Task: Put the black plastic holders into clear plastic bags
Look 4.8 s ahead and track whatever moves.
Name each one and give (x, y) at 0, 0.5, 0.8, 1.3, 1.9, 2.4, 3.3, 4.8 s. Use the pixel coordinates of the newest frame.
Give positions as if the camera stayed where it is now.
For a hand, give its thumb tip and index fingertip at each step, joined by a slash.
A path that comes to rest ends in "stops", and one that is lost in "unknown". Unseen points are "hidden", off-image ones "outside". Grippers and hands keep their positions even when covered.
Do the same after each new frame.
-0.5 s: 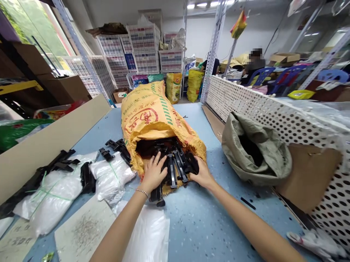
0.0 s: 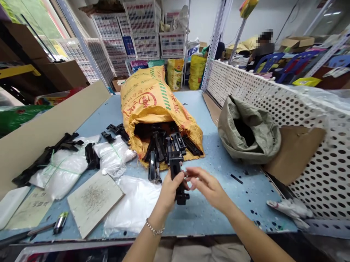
black plastic holder: (177, 178) (178, 205) (185, 201) (201, 211) stops
black plastic holder: (192, 145) (192, 145) (192, 145) (195, 155) (180, 194) (185, 198) (193, 210) (193, 210)
black plastic holder: hidden hidden hidden hidden hidden (177, 148) (179, 180) hidden
left hand: (185, 173)/(183, 167) (183, 181)/(184, 181) (185, 184)/(177, 177) (186, 180)/(183, 169) (183, 177)/(184, 179) (184, 185)/(179, 175) (181, 170)/(183, 173) (177, 176)/(178, 175)
right hand: (190, 181)/(185, 170) (188, 201)/(187, 201) (185, 177)/(187, 180) (196, 163)/(194, 157) (190, 181)/(189, 188) (181, 151)/(180, 151) (185, 160)/(185, 164) (181, 174)/(183, 180)

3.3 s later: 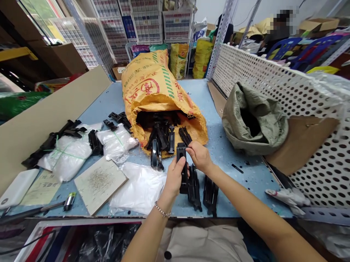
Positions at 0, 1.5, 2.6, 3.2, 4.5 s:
black plastic holder: (182, 167) hidden (190, 181) stops
black plastic holder: hidden hidden (171, 142) (181, 174) (175, 219)
left hand: (184, 158)/(186, 161) (180, 163)/(181, 163) (171, 160)/(170, 152) (187, 168)/(187, 165) (175, 196)/(184, 209)
right hand: (188, 148)/(187, 153) (184, 162)/(185, 167) (171, 138)/(174, 137) (187, 157)/(185, 152) (199, 202)/(190, 186)

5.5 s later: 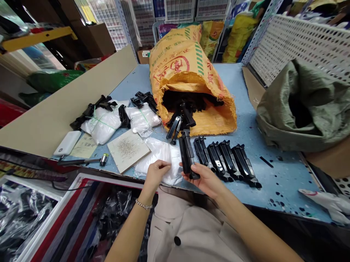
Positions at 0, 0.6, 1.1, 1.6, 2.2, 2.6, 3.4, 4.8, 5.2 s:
black plastic holder: (218, 161) (218, 161) (218, 161) (218, 161) (218, 161) (218, 161) (218, 161) (218, 161) (202, 171)
black plastic holder: (203, 153) (203, 153) (203, 153) (203, 153) (203, 153) (194, 152) (183, 154) (137, 228) hidden
black plastic holder: (188, 154) (176, 155) (181, 152) (172, 174) (128, 231) hidden hidden hidden hidden
clear plastic bag: hidden hidden (162, 161) (160, 166) (137, 214) hidden hidden hidden hidden
clear plastic bag: hidden hidden hidden hidden hidden hidden (165, 164) (135, 218) hidden
left hand: (172, 167)/(170, 168) (172, 167)/(166, 169) (155, 165)/(161, 158) (154, 173)/(156, 154) (133, 232)/(140, 222) (156, 214)/(152, 220) (171, 162)/(169, 165) (142, 230)/(150, 214) (146, 239)/(148, 237)
right hand: (191, 168)/(185, 166) (182, 166)/(178, 168) (185, 167)/(181, 167) (182, 173)/(174, 182) (194, 162)/(184, 159) (202, 152)/(195, 147) (183, 161)/(179, 163) (207, 165)/(194, 161) (211, 161)/(202, 161)

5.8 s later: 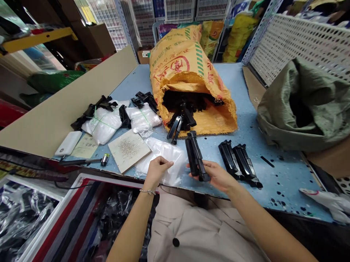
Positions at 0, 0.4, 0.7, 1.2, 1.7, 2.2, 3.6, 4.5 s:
black plastic holder: (230, 159) (230, 159) (230, 159) (230, 159) (212, 160) (203, 162) (193, 170) (181, 162)
black plastic holder: (196, 156) (181, 153) (182, 179) (154, 216) hidden hidden hidden hidden
clear plastic bag: (167, 163) (164, 165) (169, 162) (149, 200) hidden hidden hidden hidden
left hand: (172, 163)/(168, 167) (162, 163)/(160, 165) (158, 167)/(164, 155) (157, 223)/(165, 208) (155, 216)/(154, 219) (174, 165)/(173, 168) (170, 168)/(170, 162) (172, 167)/(174, 165)
right hand: (198, 166)/(192, 167) (182, 160)/(180, 163) (191, 182)/(188, 187) (197, 180)/(186, 176) (217, 160)/(211, 157) (205, 167)/(198, 169) (199, 174)/(191, 179) (188, 166)/(184, 171)

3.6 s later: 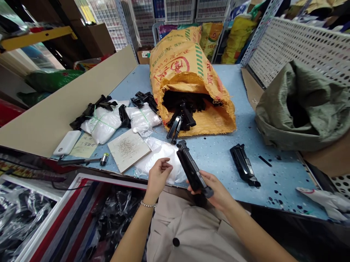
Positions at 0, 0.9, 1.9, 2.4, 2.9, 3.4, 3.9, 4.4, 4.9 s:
black plastic holder: (193, 169) (181, 161) (181, 159) hidden hidden hidden hidden hidden hidden
stack of clear plastic bags: (161, 159) (161, 159) (161, 159) (154, 173) (169, 161) (167, 159) (163, 160) stops
clear plastic bag: (167, 163) (170, 165) (184, 157) (132, 198) hidden hidden hidden hidden hidden
left hand: (170, 167)/(170, 161) (172, 166)/(174, 164) (190, 187)/(197, 171) (150, 210)/(155, 197) unknown
right hand: (198, 173)/(191, 178) (188, 165)/(184, 170) (193, 173)/(196, 162) (188, 180)/(183, 179) (193, 182)/(187, 175) (177, 182)/(171, 171) (159, 166)/(156, 161) (156, 165)/(153, 159) (244, 154)/(229, 151)

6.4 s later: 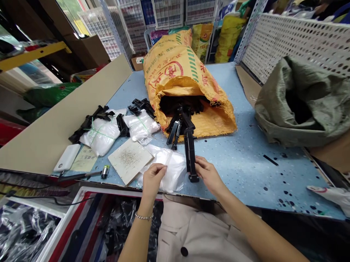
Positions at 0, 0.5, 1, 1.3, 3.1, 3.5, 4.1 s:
black plastic holder: (190, 154) (182, 159) (188, 160) (198, 169) hidden hidden hidden
black plastic holder: hidden hidden (186, 122) (186, 122) (185, 118) (201, 148) (209, 173)
left hand: (167, 169)/(168, 169) (168, 169)/(170, 170) (159, 174)/(167, 170) (162, 170)/(169, 161) unknown
right hand: (189, 165)/(185, 164) (184, 169)/(180, 172) (190, 170)/(189, 174) (195, 181)/(193, 185) (186, 125)/(190, 119) (212, 156)/(203, 160) (217, 154)/(216, 172)

